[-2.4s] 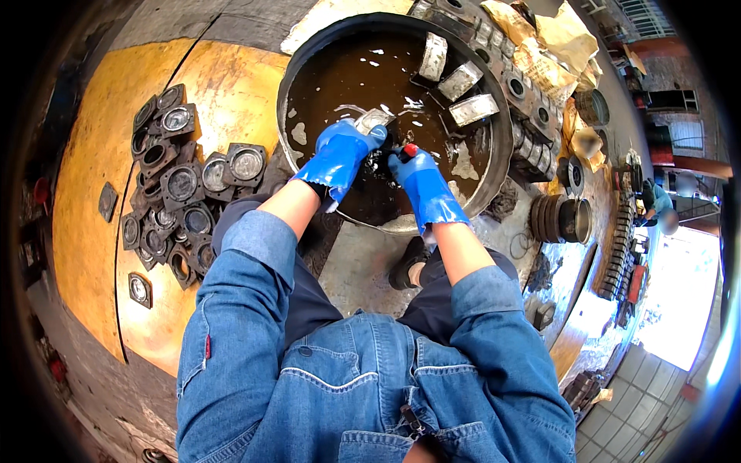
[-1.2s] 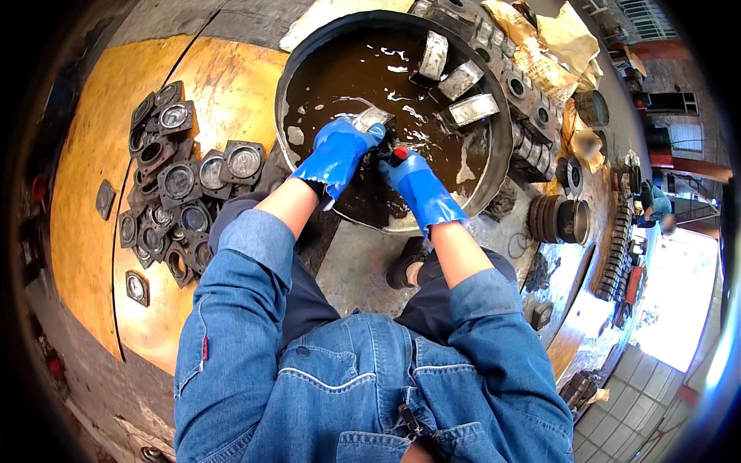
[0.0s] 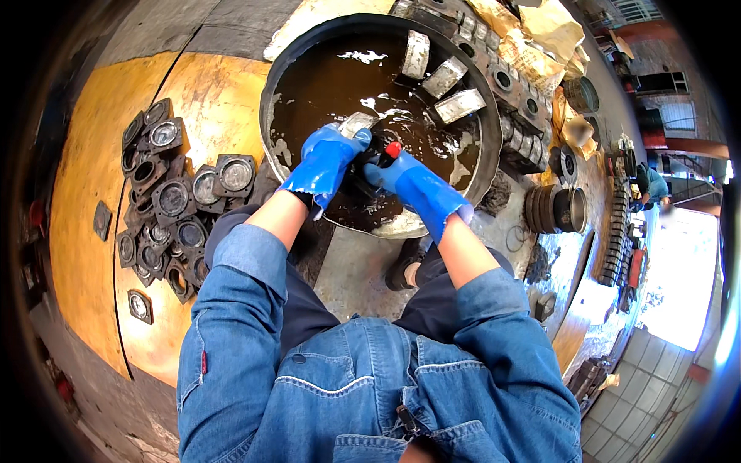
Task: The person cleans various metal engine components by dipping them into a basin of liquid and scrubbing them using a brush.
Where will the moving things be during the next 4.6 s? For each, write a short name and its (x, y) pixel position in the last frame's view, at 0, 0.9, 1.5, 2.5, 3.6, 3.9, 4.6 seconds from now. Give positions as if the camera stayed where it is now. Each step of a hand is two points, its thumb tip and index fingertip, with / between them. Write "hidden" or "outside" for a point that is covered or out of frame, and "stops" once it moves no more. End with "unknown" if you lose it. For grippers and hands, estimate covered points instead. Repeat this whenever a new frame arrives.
metal bearing housing block: (355, 137) (351, 132) (384, 151) (371, 157) (354, 159) (361, 159) (370, 174)
brush with red-tipped handle: (382, 156) (411, 156) (441, 150) (435, 148) (393, 134) (396, 165) (415, 139)
left hand: (366, 135)/(346, 135) (366, 137)/(342, 131) (373, 179)/(367, 137) (347, 92)/(370, 103) (371, 183)/(381, 173) (364, 158)/(378, 149) (389, 183)/(363, 181)
right hand: (364, 170)/(370, 166) (399, 155)/(397, 159) (447, 145)/(436, 140) (440, 142)/(430, 137) (384, 139)/(392, 137) (383, 170)/(391, 171) (420, 133)/(406, 130)

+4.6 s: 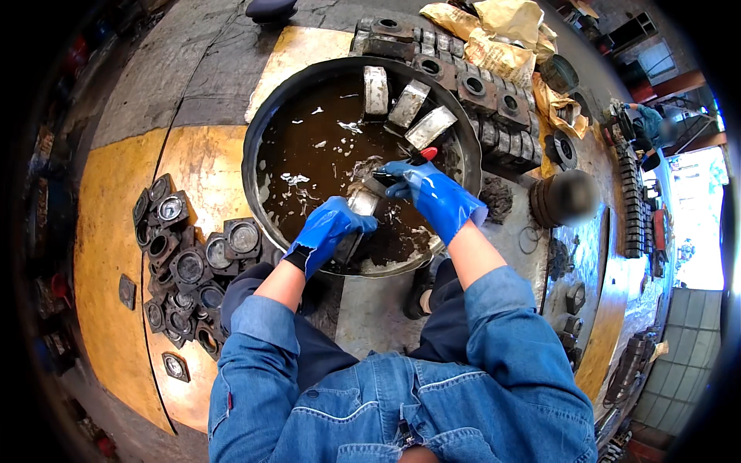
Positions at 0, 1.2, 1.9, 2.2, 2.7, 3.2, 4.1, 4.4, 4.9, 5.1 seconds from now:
metal bearing housing block: (358, 218) (347, 215) (352, 199) (324, 211) (333, 210) (337, 207) (335, 207) (337, 208) (328, 206) (328, 207)
brush with red-tipped handle: (394, 172) (373, 180) (439, 173) (360, 181) (363, 176) (387, 178) (375, 204) (385, 169) (355, 227) (369, 215)
left hand: (376, 223)/(354, 225) (358, 232)/(351, 219) (347, 199)/(355, 207) (323, 205)/(321, 204) (328, 194)/(334, 196) (325, 190)/(327, 192) (318, 210)/(316, 185) (319, 208)/(315, 187) (297, 210)/(303, 188) (299, 204)/(302, 185)
right hand: (397, 166)/(384, 166) (364, 186)/(370, 185) (422, 176)/(412, 172) (356, 185)/(352, 190) (355, 179)/(356, 190) (383, 174)/(386, 189) (373, 208)/(379, 212) (393, 164)/(377, 161) (347, 229)/(351, 240) (363, 220)/(368, 228)

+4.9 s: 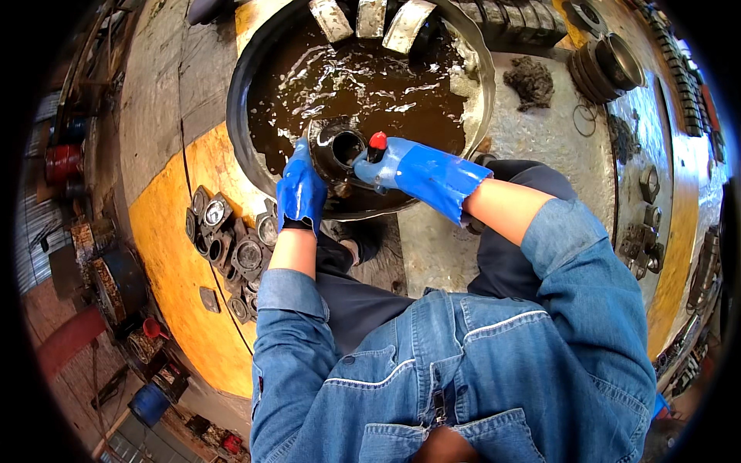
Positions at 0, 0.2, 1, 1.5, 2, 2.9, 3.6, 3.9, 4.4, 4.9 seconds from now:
brush with red-tipped handle: (368, 162) (386, 141) (393, 151) (385, 103) (379, 143) (376, 131) (358, 139) (353, 154) (377, 133) (413, 93)
left hand: (306, 169)/(304, 145) (305, 163)/(303, 142) (312, 158)/(307, 142) (310, 167)/(308, 136) (312, 163)/(309, 135) (315, 159)/(309, 132) (316, 166)/(313, 133) (312, 160)/(307, 137) (310, 140)/(320, 136) (329, 126)/(338, 119)
right hand: (359, 168)/(371, 176) (378, 150)/(390, 156) (381, 157)/(397, 166) (375, 111)/(378, 113) (379, 155)/(386, 154) (380, 122)/(372, 127) (367, 145)/(360, 137) (370, 166)/(354, 167) (375, 134)/(382, 138) (412, 96)/(422, 91)

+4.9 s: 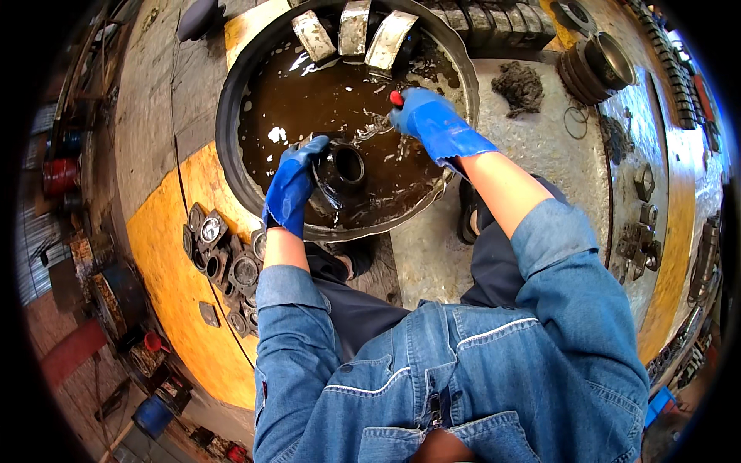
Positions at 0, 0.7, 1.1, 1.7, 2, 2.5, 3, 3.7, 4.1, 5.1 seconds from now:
metal bearing housing block: (338, 172) (352, 163) (354, 135) (354, 153) (341, 170) (354, 153) (361, 150) (340, 150) (324, 159) (314, 171)
brush with red-tipped handle: (395, 112) (424, 69) (424, 69) (424, 69) (416, 72) (379, 106) (365, 128) (353, 126) (419, 120) (358, 144)
left hand: (315, 147)/(324, 139) (357, 136)/(347, 137) (372, 152)/(331, 125) (339, 199)/(324, 156) (327, 214)/(318, 172) (360, 176)/(337, 138) (362, 175)/(338, 138) (343, 176)/(316, 153) (332, 190)/(301, 168) (323, 193)/(298, 168)
right hand: (397, 111)/(408, 105) (368, 137)/(353, 143) (377, 160)/(367, 160) (426, 92)/(419, 79) (413, 91)/(404, 90) (380, 117)/(380, 121) (364, 128)/(366, 138) (346, 114)/(355, 120) (393, 108)/(399, 114) (339, 141)/(344, 137)

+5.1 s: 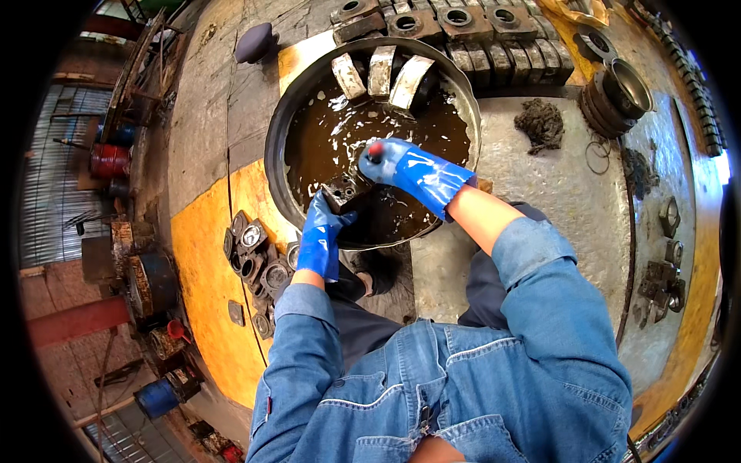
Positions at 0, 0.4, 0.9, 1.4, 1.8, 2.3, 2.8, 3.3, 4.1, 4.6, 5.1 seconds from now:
metal bearing housing block: (351, 190) (356, 185) (354, 185) (356, 183) (359, 184) (357, 183) (354, 187) (358, 180) (361, 177) (364, 177) (383, 162)
brush with red-tipped handle: (368, 163) (373, 161) (384, 148) (363, 147) (388, 140) (369, 127) (367, 153) (409, 129) (405, 134) (431, 129) (448, 122)
left hand: (356, 210)/(337, 186) (357, 207)/(338, 195) (356, 213)/(337, 189) (360, 208)/(339, 197) (359, 211)/(339, 192) (356, 212)/(334, 191) (357, 209)/(336, 186) (356, 207)/(338, 188) (361, 206)/(342, 189) (362, 205)/(341, 182) (386, 177)/(363, 170)
right hand: (369, 164)/(375, 162) (375, 157)/(382, 156) (383, 148)/(391, 149) (352, 157)/(359, 163) (385, 143)/(392, 147) (361, 133)/(370, 141) (355, 161)/(372, 169) (398, 146)/(409, 152) (395, 137)/(402, 145) (419, 128)/(432, 129) (404, 190)/(406, 188)

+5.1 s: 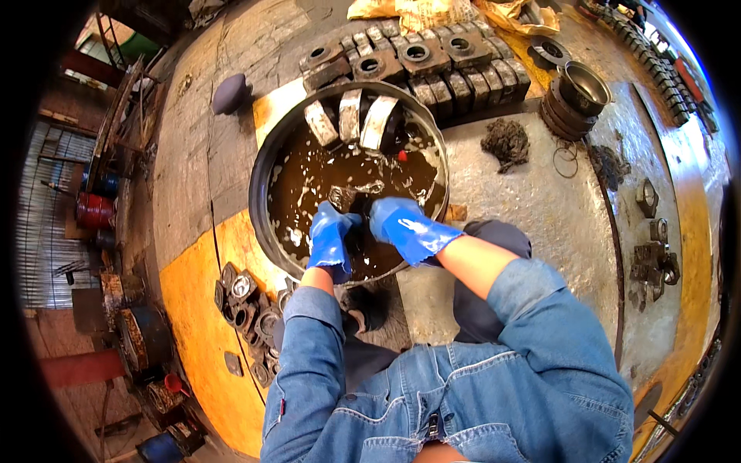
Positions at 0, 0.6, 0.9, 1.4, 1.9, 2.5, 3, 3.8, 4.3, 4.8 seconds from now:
metal bearing housing block: (353, 208) (342, 224) (342, 216) (365, 239) (377, 244) (374, 253) (375, 256) (381, 253) stops
left hand: (358, 222)/(336, 219) (338, 236)/(336, 242) (345, 223)/(351, 228) (327, 213)/(342, 209) (332, 215)/(353, 207) (331, 229)/(349, 208) (323, 240)/(344, 217) (327, 234)/(354, 216) (326, 229)/(354, 216) (334, 228)/(358, 208)
right hand: (376, 232)/(378, 230) (356, 271)/(363, 261) (353, 243)/(351, 244) (337, 225)/(355, 223) (346, 234)/(381, 213) (336, 249)/(365, 226) (357, 230)/(374, 225) (359, 227)/(376, 217) (359, 228)/(376, 221) (360, 230)/(377, 224)

